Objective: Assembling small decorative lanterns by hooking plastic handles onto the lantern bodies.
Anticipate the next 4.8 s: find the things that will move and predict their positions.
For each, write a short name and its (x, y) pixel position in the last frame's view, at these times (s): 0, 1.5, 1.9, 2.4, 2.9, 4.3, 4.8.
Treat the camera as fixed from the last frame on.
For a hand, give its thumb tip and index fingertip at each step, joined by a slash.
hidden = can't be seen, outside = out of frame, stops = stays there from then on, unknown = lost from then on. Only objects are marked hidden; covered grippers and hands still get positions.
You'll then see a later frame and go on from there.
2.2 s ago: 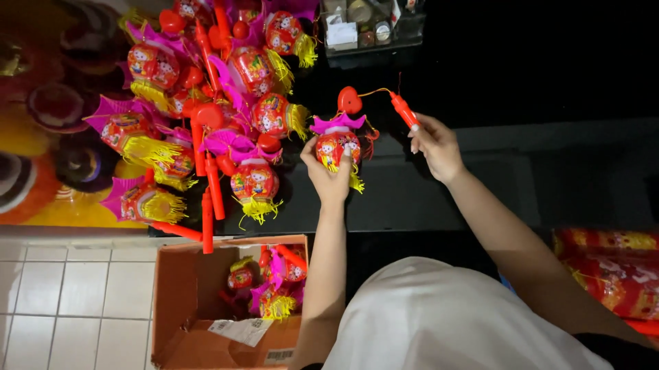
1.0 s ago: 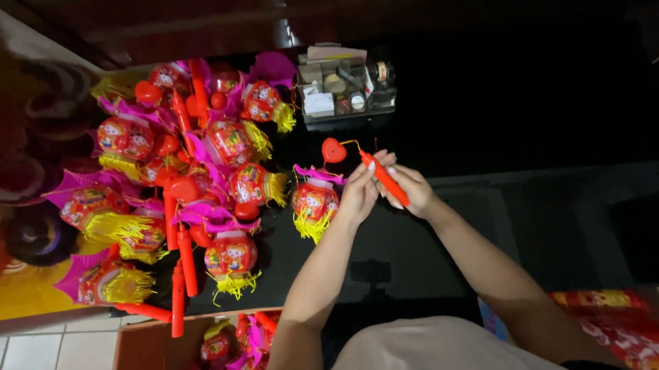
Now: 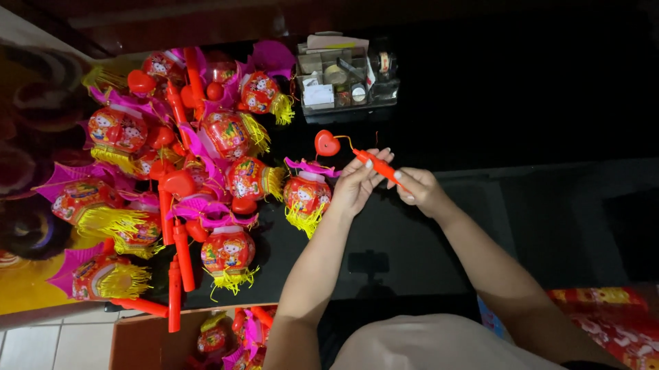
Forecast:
red plastic lantern handle: (384, 171) (388, 165) (388, 165) (388, 166) (387, 166) (410, 168) (383, 181)
left hand: (373, 162)/(378, 149) (368, 158)/(372, 148) (367, 154)/(375, 147) (366, 154)/(373, 150) (365, 152)/(372, 149) (389, 166)/(400, 174) (373, 158)/(383, 158)
right hand: (394, 168)/(401, 192) (395, 173)/(399, 162) (399, 172)/(399, 166) (398, 171)/(397, 175) (400, 168)/(396, 177) (429, 146)/(417, 147) (373, 187)/(381, 161)

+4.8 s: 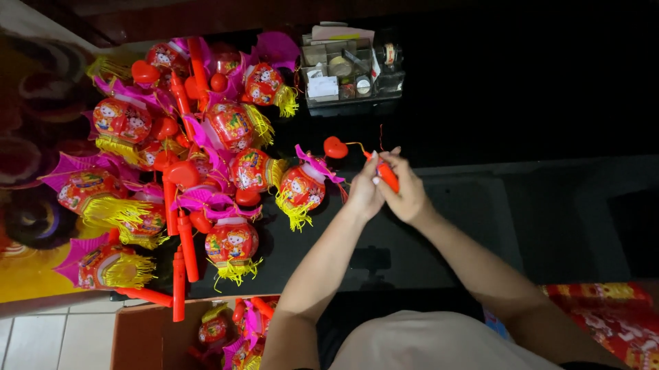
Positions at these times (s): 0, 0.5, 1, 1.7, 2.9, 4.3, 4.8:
red plastic lantern handle: (387, 175) (384, 160) (379, 153) (383, 174) (383, 169) (376, 160) (380, 164)
left hand: (377, 151)/(387, 151) (365, 149)/(371, 144) (347, 148)/(361, 149) (356, 151)/(367, 148) (364, 151)/(363, 145) (362, 151)/(365, 136) (365, 153)/(368, 140)
right hand: (377, 181)/(385, 155) (381, 164)/(385, 146) (369, 158)/(381, 134) (380, 185)/(384, 178) (387, 176)/(391, 169) (391, 169)/(387, 165) (389, 171)/(386, 176)

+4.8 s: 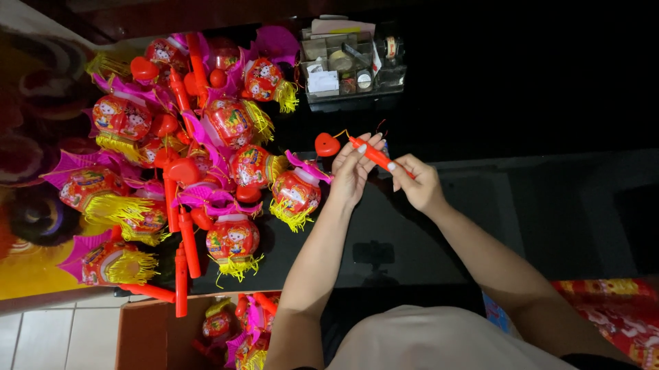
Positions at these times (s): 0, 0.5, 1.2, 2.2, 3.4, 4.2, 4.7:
left hand: (365, 148)/(369, 135) (367, 148)/(367, 132) (369, 148)/(367, 132) (371, 149)/(369, 136) (372, 149)/(370, 136) (373, 153)/(373, 136) (381, 168)/(381, 139)
right hand: (389, 165)/(387, 171) (385, 172)/(388, 165) (384, 172)/(391, 159) (386, 171)/(390, 158) (386, 172)/(393, 161) (397, 164)/(383, 163) (399, 168)/(391, 161)

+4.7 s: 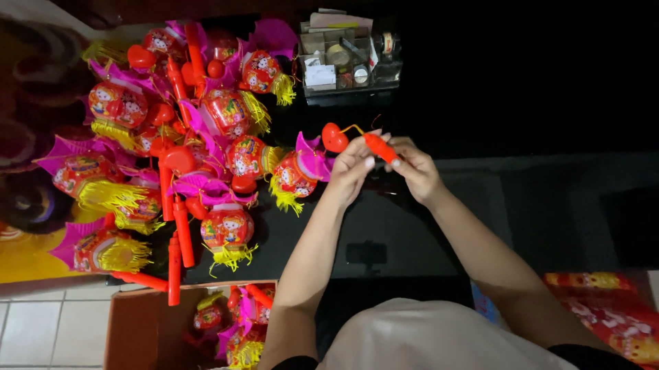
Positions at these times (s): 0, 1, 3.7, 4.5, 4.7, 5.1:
red lantern with pink top and yellow tassel: (297, 174) (309, 248) hidden hidden hidden hidden
red plastic lantern handle: (381, 149) (337, 207) hidden hidden hidden hidden
red lantern with pink top and yellow tassel: (227, 111) hidden (256, 98) (332, 186) (329, 182) (324, 172)
red plastic lantern handle: hidden hidden (190, 172) (352, 214) (362, 208) (378, 180)
left hand: (376, 160)/(376, 131) (311, 248)/(293, 226) (312, 158)/(294, 138) (315, 192)/(326, 161) (313, 191)/(321, 160) (306, 179)/(319, 158)
right hand: (393, 161)/(385, 154) (342, 211)/(336, 205) (241, 117)/(261, 77) (348, 188)/(345, 165) (367, 177)/(355, 161) (361, 190)/(363, 168)

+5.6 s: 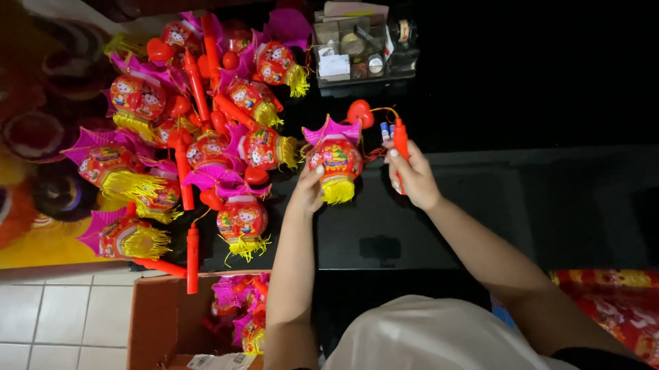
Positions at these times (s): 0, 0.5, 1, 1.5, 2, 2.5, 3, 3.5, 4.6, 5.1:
red lantern with pink top and yellow tassel: (337, 159) (338, 157) (337, 155) (339, 155) (340, 160) (342, 161) (343, 161) (344, 162) (347, 165) (348, 169)
left hand: (324, 165)/(326, 145) (331, 169)/(321, 151) (327, 156)/(319, 143) (332, 164)/(317, 143) (331, 167)/(323, 141) (333, 168)/(323, 140) (335, 169)/(325, 140) (336, 171)/(325, 141) (335, 170)/(331, 142) (339, 177)/(336, 143)
right hand: (393, 149)/(386, 148) (394, 150)/(382, 149) (393, 150)/(382, 151) (392, 150)/(382, 150) (395, 148)/(383, 157) (395, 148)/(384, 157) (395, 147)/(383, 155) (394, 148)/(383, 156) stops

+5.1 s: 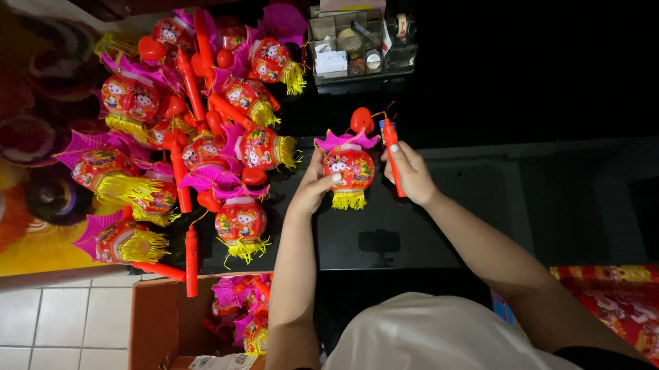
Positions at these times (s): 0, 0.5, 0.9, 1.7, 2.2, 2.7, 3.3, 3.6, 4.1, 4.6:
red lantern with pink top and yellow tassel: (348, 169) (349, 170) (350, 170) (346, 165) (346, 163) (348, 166) (347, 166) (352, 164) (351, 169) (340, 180)
red plastic lantern handle: (394, 158) (396, 160) (396, 159) (408, 149) (404, 150) (388, 158) (381, 180) (381, 186) (376, 206) (375, 178)
left hand: (338, 178)/(335, 143) (339, 180)/(337, 145) (340, 182)/(336, 146) (340, 174)/(328, 141) (343, 174)/(327, 143) (361, 195)/(340, 143) (347, 198)/(347, 164) (298, 152)/(327, 144) (314, 166)/(328, 152) (308, 159)/(333, 152)
right hand: (394, 146)/(383, 160) (393, 148)/(383, 165) (393, 148)/(383, 163) (409, 134)/(396, 145) (403, 135)/(391, 143) (388, 160)/(380, 148) (378, 186)/(371, 164) (378, 196)/(372, 175) (367, 215)/(364, 195) (369, 195)/(365, 188)

